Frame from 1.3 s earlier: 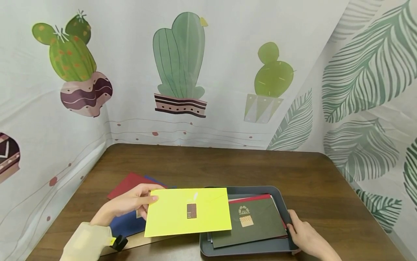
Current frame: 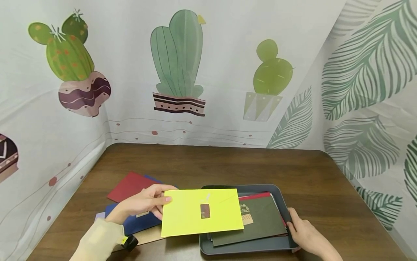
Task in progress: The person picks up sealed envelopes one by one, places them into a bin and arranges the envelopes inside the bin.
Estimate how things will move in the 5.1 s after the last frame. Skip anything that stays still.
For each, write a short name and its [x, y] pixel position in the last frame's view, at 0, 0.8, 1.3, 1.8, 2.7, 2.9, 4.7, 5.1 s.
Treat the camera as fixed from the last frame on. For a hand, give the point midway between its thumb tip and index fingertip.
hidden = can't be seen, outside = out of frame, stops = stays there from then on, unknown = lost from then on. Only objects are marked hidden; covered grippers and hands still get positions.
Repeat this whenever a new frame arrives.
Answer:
yellow envelope: [203, 212] [211, 213] [218, 216] [230, 218] [246, 218] stops
left hand: [173, 196] [179, 195] [186, 198] [195, 199] [200, 197] [190, 195] unknown

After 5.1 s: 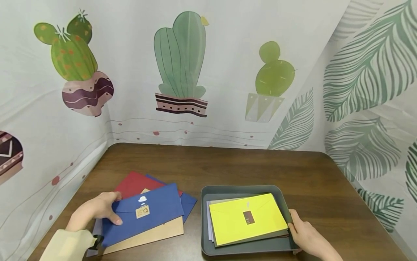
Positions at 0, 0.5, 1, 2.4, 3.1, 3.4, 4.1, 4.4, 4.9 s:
blue envelope with hat print: [143, 214] [147, 208] [149, 203] [159, 203] [163, 204] [167, 204] [176, 206] [180, 207] [185, 208]
left hand: [119, 210] [118, 207] [120, 196] [128, 195] [130, 194] [133, 194] [141, 194] [146, 194] [151, 194]

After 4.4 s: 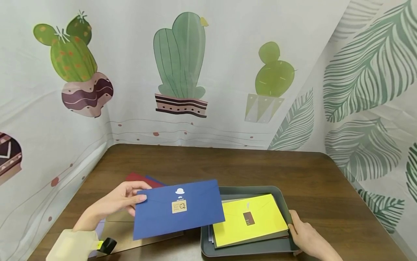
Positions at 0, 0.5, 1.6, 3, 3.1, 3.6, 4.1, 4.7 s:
blue envelope with hat print: [179, 209] [185, 209] [196, 214] [218, 215] [219, 214] [224, 214] [231, 215] [241, 218]
left hand: [145, 195] [151, 195] [162, 197] [183, 199] [184, 199] [191, 199] [197, 196] [204, 197]

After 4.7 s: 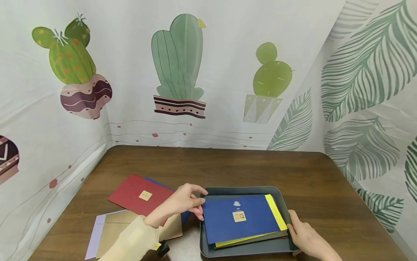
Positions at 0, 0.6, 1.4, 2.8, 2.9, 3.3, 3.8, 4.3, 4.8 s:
dark red envelope: [143, 197] [143, 197] [144, 198] [139, 203] [139, 202] [139, 205] [142, 204] stops
left hand: [202, 197] [174, 189] [132, 183] [131, 196] [130, 196] [124, 195] [120, 194] stops

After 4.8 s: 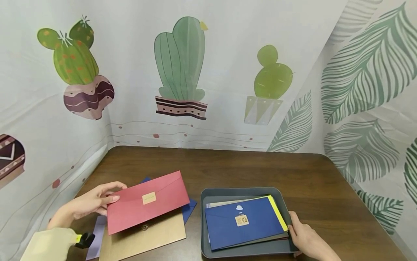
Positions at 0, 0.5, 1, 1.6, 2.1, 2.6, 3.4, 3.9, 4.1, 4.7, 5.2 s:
dark red envelope: [149, 202] [155, 201] [157, 205] [162, 209] [166, 209] [170, 209] [179, 210] [189, 211] [193, 212] [202, 212] [213, 208]
left hand: [121, 193] [127, 193] [129, 194] [134, 197] [137, 196] [141, 196] [151, 195] [162, 195] [166, 196] [176, 195] [185, 192]

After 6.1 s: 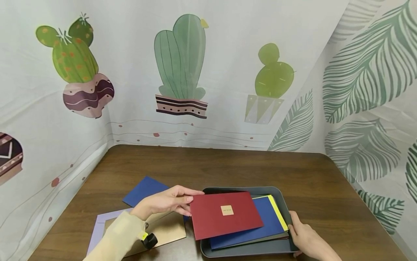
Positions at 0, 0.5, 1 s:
dark red envelope: [225, 214] [233, 215] [242, 215]
left hand: [194, 196] [199, 198] [205, 199]

